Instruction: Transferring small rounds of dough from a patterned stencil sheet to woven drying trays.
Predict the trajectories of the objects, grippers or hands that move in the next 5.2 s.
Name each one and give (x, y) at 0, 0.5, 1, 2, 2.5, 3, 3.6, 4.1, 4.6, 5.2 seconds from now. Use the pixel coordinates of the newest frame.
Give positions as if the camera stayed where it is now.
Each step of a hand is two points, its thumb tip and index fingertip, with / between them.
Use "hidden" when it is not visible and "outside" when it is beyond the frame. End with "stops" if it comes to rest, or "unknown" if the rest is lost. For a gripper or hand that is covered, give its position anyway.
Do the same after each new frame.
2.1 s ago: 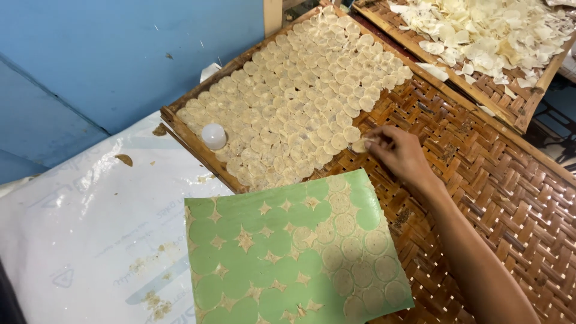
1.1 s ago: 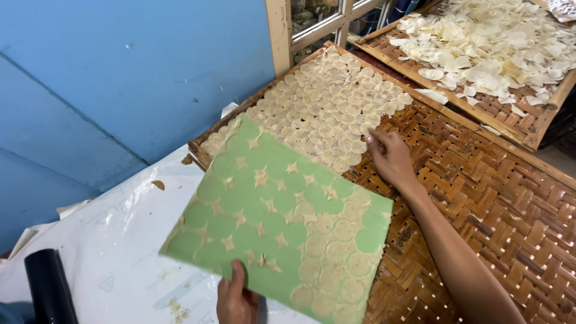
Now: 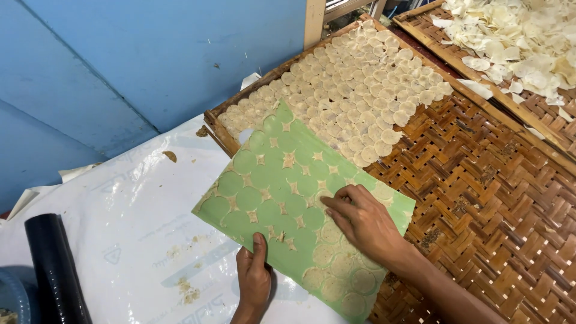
small dough round: (328, 200) (336, 196) (330, 181) (334, 198) (337, 206) (377, 165) (409, 126) (404, 122) (404, 127) (403, 128)
right hand: (330, 212)/(326, 201) (332, 196)/(332, 190) (325, 180)/(325, 176) (334, 204)/(335, 193) (333, 208)/(335, 206) (382, 167)/(382, 166) (407, 128)/(409, 125) (410, 131)/(412, 119) (407, 127)/(411, 124) (408, 130)/(409, 125)

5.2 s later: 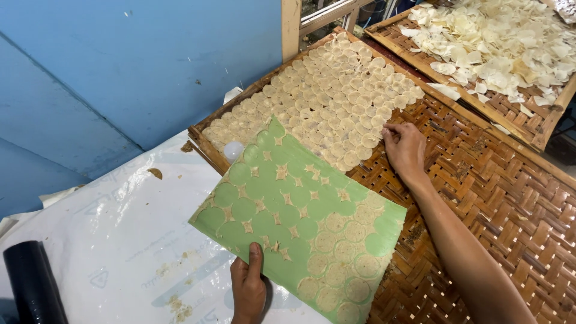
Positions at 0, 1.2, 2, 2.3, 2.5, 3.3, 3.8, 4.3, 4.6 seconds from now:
small dough round: (336, 222) (336, 223) (375, 160) (385, 130) stops
left hand: (254, 249)/(266, 267) (254, 248)/(265, 269) (252, 249)/(261, 272) (252, 248)/(261, 269) (252, 246)/(265, 263) (255, 245)/(271, 246) (254, 244)/(271, 253) (253, 244)/(271, 252) (254, 245)/(270, 259)
right hand: (385, 133)/(385, 128) (338, 225)/(338, 220) (381, 162)/(380, 156) (391, 128)/(393, 126) (391, 120)/(393, 119) (361, 168)/(362, 159) (379, 202)/(377, 189) (332, 238)/(332, 226) (329, 243)/(333, 233)

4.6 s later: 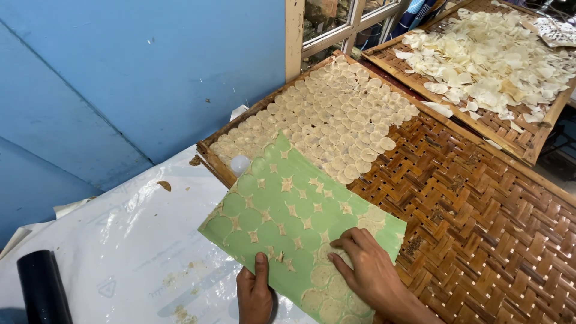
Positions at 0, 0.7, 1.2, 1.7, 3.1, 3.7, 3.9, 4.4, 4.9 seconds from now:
small dough round: (328, 253) (334, 253) (345, 233) (357, 222) (367, 231) (365, 233) (364, 234) (384, 167) (393, 133)
right hand: (332, 257)/(336, 248) (334, 257)/(335, 255) (348, 234)/(344, 223) (359, 221)/(350, 210) (369, 234)/(371, 226) (373, 239)/(367, 227) (366, 238)/(367, 233) (387, 168)/(387, 164) (394, 129)/(397, 129)

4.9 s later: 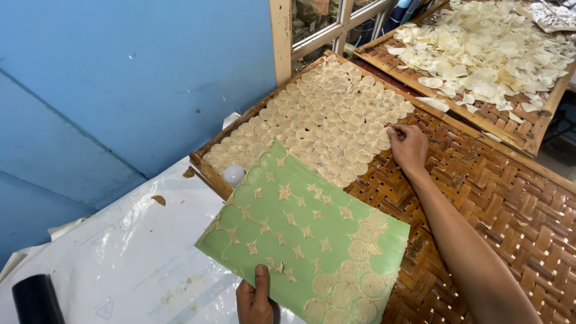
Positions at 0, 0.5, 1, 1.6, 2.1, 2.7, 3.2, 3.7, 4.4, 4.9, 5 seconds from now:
small dough round: hidden (375, 217) (371, 217) (371, 216) (370, 215) (371, 216) (370, 216) (374, 217) (386, 151) (394, 127) (394, 128)
left hand: (260, 272)/(275, 279) (260, 272)/(275, 280) (257, 272)/(273, 285) (258, 272)/(272, 289) (258, 272)/(270, 290) (258, 271)/(271, 291) (258, 271)/(272, 289) (259, 271)/(271, 294) (259, 271)/(273, 282) (260, 272)/(276, 278) (261, 271)/(276, 279)
right hand: (389, 129)/(391, 129) (387, 136)/(394, 123) (386, 222)/(385, 214) (374, 225)/(378, 219) (375, 224)/(377, 218) (374, 223)/(379, 217) (373, 224)/(377, 219) (375, 219)/(377, 215) (391, 148)/(391, 145) (394, 126)/(398, 125) (396, 125)/(398, 127)

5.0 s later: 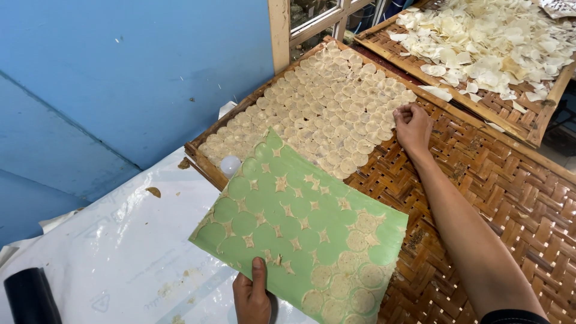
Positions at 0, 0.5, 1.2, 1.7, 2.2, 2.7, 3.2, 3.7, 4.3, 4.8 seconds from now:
left hand: (257, 264)/(273, 271) (258, 262)/(273, 270) (254, 265)/(268, 282) stops
right hand: (397, 114)/(399, 115) (400, 108)/(398, 108) (382, 225)/(377, 214) (388, 229)/(390, 222) (396, 235)/(399, 231) (400, 227)/(401, 215) (367, 231)/(374, 224) (368, 225)/(369, 221) (377, 216)/(370, 205) (377, 224)/(366, 207)

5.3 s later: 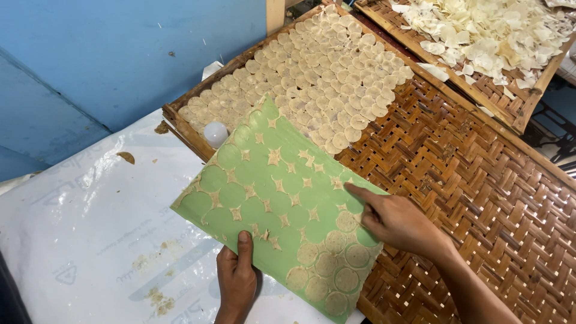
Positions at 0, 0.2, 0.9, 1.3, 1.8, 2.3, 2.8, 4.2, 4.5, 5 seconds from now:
green stencil sheet: (284, 211) (285, 212) (285, 210) (287, 209) (289, 214) (285, 204) (267, 185) (267, 188) (264, 188) (263, 185)
small dough round: (370, 195) (373, 190) (382, 175) (382, 155) (402, 92) (404, 87) (397, 90) stops
left hand: (244, 237)/(257, 256) (245, 236)/(258, 256) (245, 235)/(256, 257) (246, 232)/(261, 247) (244, 231)/(254, 219) (241, 232)/(257, 230) (251, 237)/(257, 233) (253, 236)/(262, 241) (250, 237)/(259, 239) (250, 237)/(260, 243)
right hand: (366, 212)/(349, 185) (361, 220)/(340, 197) (390, 174)/(392, 169) (392, 153)/(388, 152) (406, 90)/(405, 87) (412, 87)/(421, 72) (345, 180)/(339, 164) (347, 164)/(346, 155) (348, 154)/(347, 145) (324, 176)/(324, 166)

